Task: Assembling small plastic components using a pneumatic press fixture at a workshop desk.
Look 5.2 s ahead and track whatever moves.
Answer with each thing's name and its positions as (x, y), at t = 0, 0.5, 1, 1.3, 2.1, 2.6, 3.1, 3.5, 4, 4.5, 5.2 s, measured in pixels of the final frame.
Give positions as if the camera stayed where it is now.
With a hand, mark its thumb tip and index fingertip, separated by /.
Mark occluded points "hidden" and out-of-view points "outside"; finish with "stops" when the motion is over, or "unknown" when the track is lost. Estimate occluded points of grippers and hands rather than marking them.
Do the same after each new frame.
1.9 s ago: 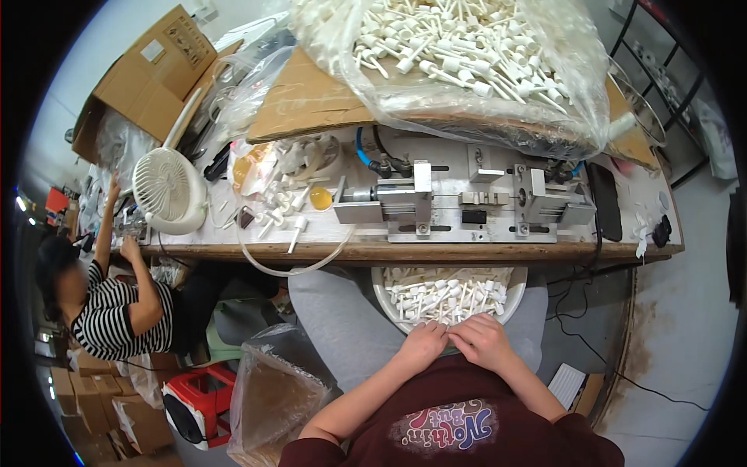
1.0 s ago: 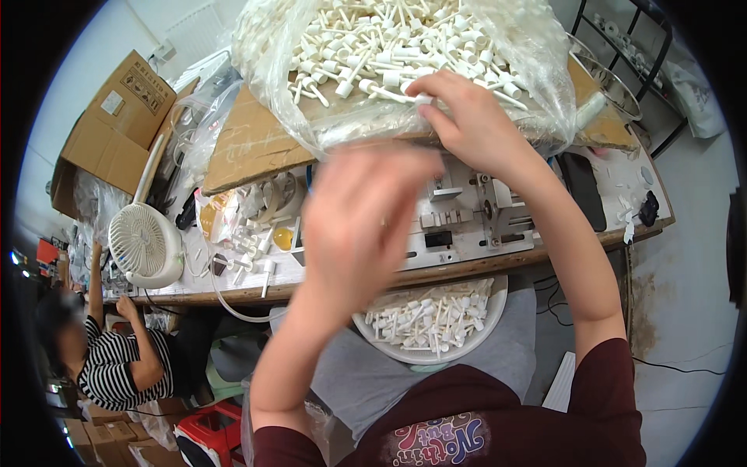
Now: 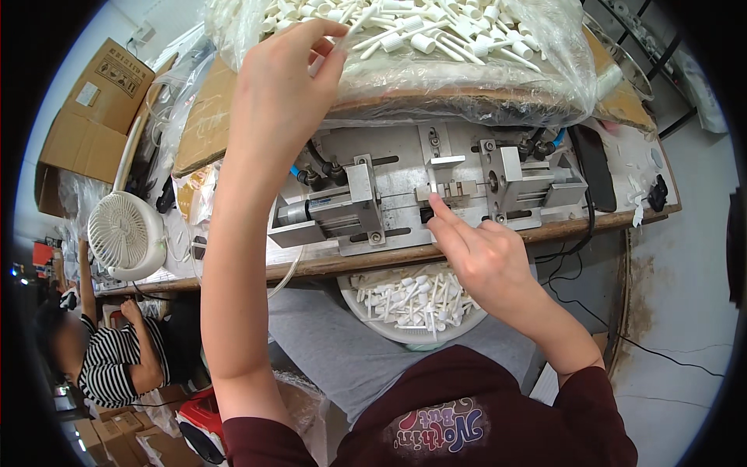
white plastic applicator cap: (356, 27) (377, 111) (432, 192) (435, 186) (430, 195) (433, 189) hidden hidden hidden hidden hidden
white plastic applicator cap: hidden hidden (384, 40) (416, 23) (532, 184) (499, 213) (433, 183) (434, 180) hidden hidden hidden
white plastic applicator cap: hidden hidden hidden hidden hidden hidden hidden (426, 38) (434, 188) (434, 184) hidden
white plastic applicator cap: hidden hidden hidden hidden hidden hidden hidden hidden hidden (409, 11) (447, 225)
white plastic applicator cap: hidden hidden hidden hidden hidden hidden hidden hidden hidden outside (481, 102)
white plastic applicator cap: hidden hidden hidden hidden hidden hidden hidden hidden hidden (438, 1) (482, 242)
left hand: (341, 53)/(343, 34) (390, 159)/(384, 104) (432, 252)/(437, 225) (436, 245)/(442, 221) (438, 253)/(443, 228) (444, 243)/(444, 220) (448, 51)/(435, 30) (439, 54)/(433, 32) (440, 240)/(442, 211) (437, 246)/(442, 224) (449, 255)/(432, 198)
right hand: (451, 244)/(442, 226) (450, 242)/(444, 219) (414, 31)/(405, 23) (435, 27)/(433, 21) (502, 200)/(485, 182) (492, 252)/(504, 213) (446, 252)/(445, 231) (441, 248)/(443, 224) (442, 47)/(455, 19) (435, 37)/(436, 25) (455, 203)/(445, 170)

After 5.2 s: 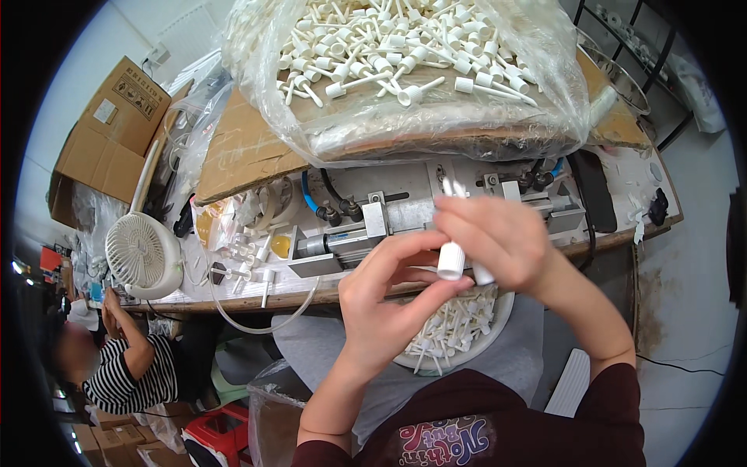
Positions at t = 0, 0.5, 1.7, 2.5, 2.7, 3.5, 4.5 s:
white plastic applicator cap: (480, 141) (514, 248) (440, 229) hidden hidden hidden hidden
white plastic applicator cap: (482, 271) (528, 279) (510, 274) (440, 227) (440, 217) hidden hidden
white plastic applicator cap: (417, 92) (417, 92) (417, 92) (417, 92) (432, 88) (447, 228) (446, 243)
left hand: (453, 284)/(437, 233) (450, 293)/(446, 263) (444, 282)/(448, 258) (416, 73)/(412, 57) (417, 100)/(416, 87) (446, 278)/(452, 250) (459, 275)/(448, 234)
right hand: (458, 236)/(447, 208) (491, 251)/(489, 210) (487, 280)/(510, 222) (463, 283)/(451, 264) (465, 278)/(450, 258) (459, 91)/(476, 61) (486, 193)/(480, 169)

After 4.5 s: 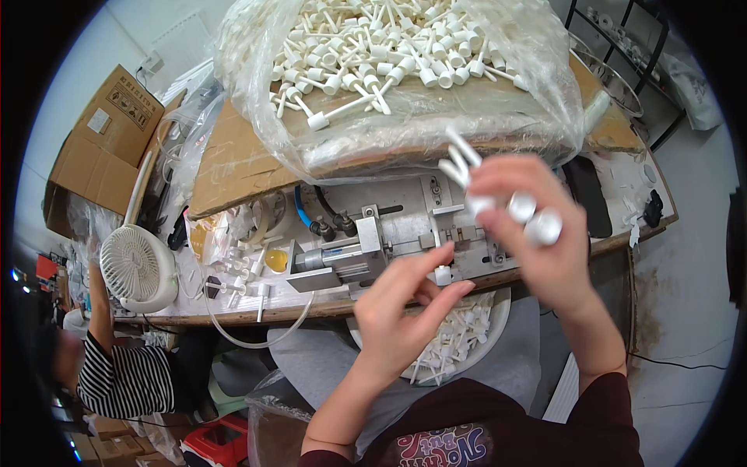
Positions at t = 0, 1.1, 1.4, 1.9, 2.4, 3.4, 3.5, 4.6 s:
white plastic applicator cap: (474, 194) (445, 283) (434, 239) (438, 254) hidden hidden hidden hidden
white plastic applicator cap: hidden (488, 231) (506, 261) (502, 269) (497, 271) (434, 245) (435, 244) hidden
white plastic applicator cap: (518, 205) (509, 293) (525, 293) (520, 296) (521, 297) (515, 311) (515, 312) (436, 247)
white plastic applicator cap: (542, 226) (517, 318) (535, 317) (530, 318) (530, 320) (525, 337) (525, 338) (541, 340)
left hand: (454, 288)/(442, 248) (444, 317)/(442, 294) (441, 291)/(443, 274) (462, 309)/(467, 280) (444, 296)/(445, 274) stops
right hand: (480, 207)/(474, 182) (487, 291)/(491, 251) (499, 287)/(507, 246) (496, 293)/(497, 257) (502, 295)/(501, 258) (486, 312)/(491, 275) (485, 313)/(492, 274) (504, 347)/(512, 284)

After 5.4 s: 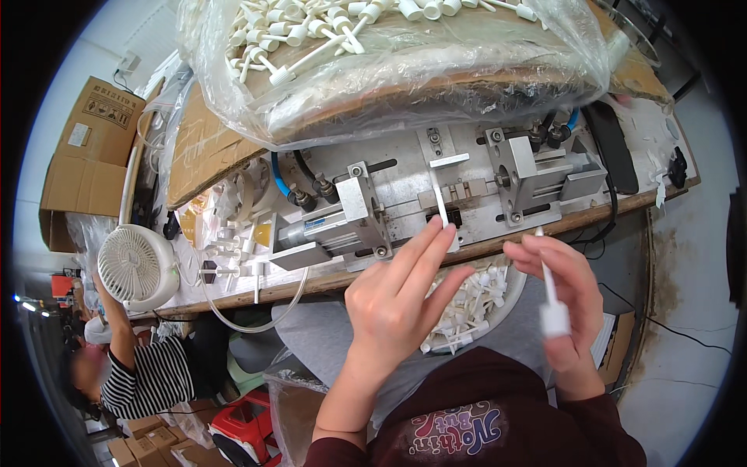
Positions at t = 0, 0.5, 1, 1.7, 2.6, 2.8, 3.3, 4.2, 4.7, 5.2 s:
white plastic applicator cap: (552, 306) (439, 195) (450, 208) hidden hidden hidden hidden hidden hidden hidden
white plastic applicator cap: hidden hidden hidden hidden hidden hidden hidden hidden (420, 231) (454, 262)
white plastic applicator cap: hidden hidden hidden hidden hidden hidden hidden outside (438, 238) (429, 251)
left hand: (453, 269)/(445, 236) (430, 338)/(434, 318) (376, 308)/(370, 293) (370, 285)/(354, 267) (400, 325)/(399, 305) (427, 337)/(430, 318) (426, 336)/(429, 315) (441, 338)/(444, 316) (446, 251)/(452, 210) (433, 263)/(441, 235)
right hand: (508, 355)/(534, 258) (457, 263)/(453, 242) (463, 301)/(456, 286) (446, 307)/(434, 304) (453, 81)/(449, 50) (361, 5)/outside (389, 40)/(378, 6) (458, 11)/outside (462, 278)/(433, 227) (480, 302)/(470, 271)

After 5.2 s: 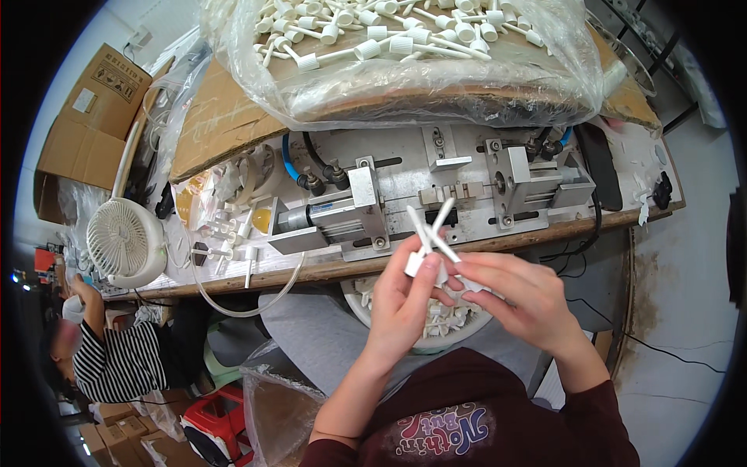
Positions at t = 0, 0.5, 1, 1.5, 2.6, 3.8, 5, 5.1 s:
white plastic applicator cap: (451, 255) (446, 206) (440, 196) (441, 203) hidden hidden hidden hidden
white plastic applicator cap: (420, 236) (369, 255) (379, 264) (384, 260) (444, 216) hidden hidden hidden
white plastic applicator cap: (426, 245) (375, 252) (369, 244) (371, 237) (388, 254) (444, 205) stops
white plastic applicator cap: hidden hidden hidden hidden hidden outside (496, 278) (490, 289)
left hand: (430, 256)/(437, 231) (374, 271)/(386, 270) (372, 268)/(387, 265) (383, 267)/(398, 268) (411, 292)/(395, 257) (454, 258)/(453, 231) (470, 287)/(470, 247) (482, 319)/(487, 274)
right hand: (471, 295)/(465, 264) (444, 263)/(443, 237) (444, 253)/(445, 227) (438, 280)/(436, 247) (456, 205)/(457, 178) (489, 3)/(474, 2) (512, 245)/(506, 213) (507, 249)/(500, 217)

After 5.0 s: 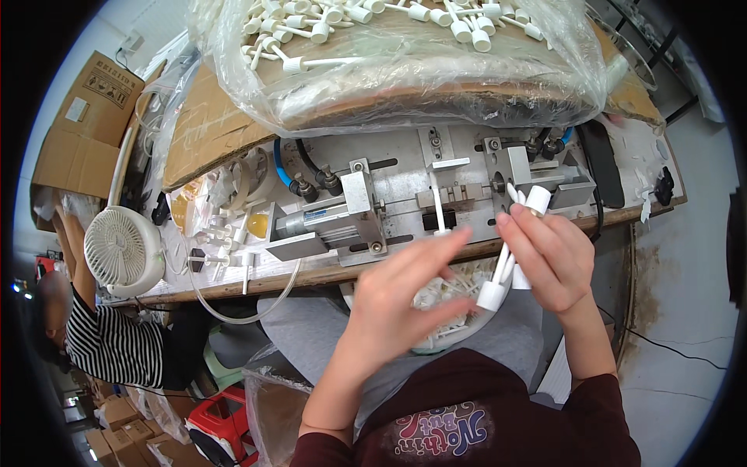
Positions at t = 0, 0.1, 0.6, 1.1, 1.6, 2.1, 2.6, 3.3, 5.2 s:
white plastic applicator cap: (496, 284) (490, 296) (436, 192) (443, 221) hidden hidden hidden hidden hidden
white plastic applicator cap: (521, 276) (508, 285) (521, 237) (491, 272) (436, 193) (443, 221) hidden hidden hidden
white plastic applicator cap: hidden hidden (527, 261) (514, 282) (515, 227) (476, 210) (439, 195) (440, 196) hidden
white plastic applicator cap: (535, 203) (524, 207) (580, 235) (532, 234) (546, 240) (520, 265) (542, 264) (482, 232) hidden
left hand: (469, 291)/(470, 251) (481, 325)/(487, 280) (444, 254)/(447, 230) (481, 303)/(486, 264) (446, 253)/(449, 229) (490, 285)/(487, 256) (440, 258)/(451, 233) (446, 262)/(453, 237) (452, 336)/(455, 302)
right hand: (513, 247)/(507, 216) (508, 252)/(500, 220) (548, 228)/(540, 227) (516, 230)/(489, 234) (536, 231)/(520, 217) (504, 261)/(494, 237) (517, 280)/(517, 223) (481, 265)/(484, 238) (452, 38)/(440, 21)

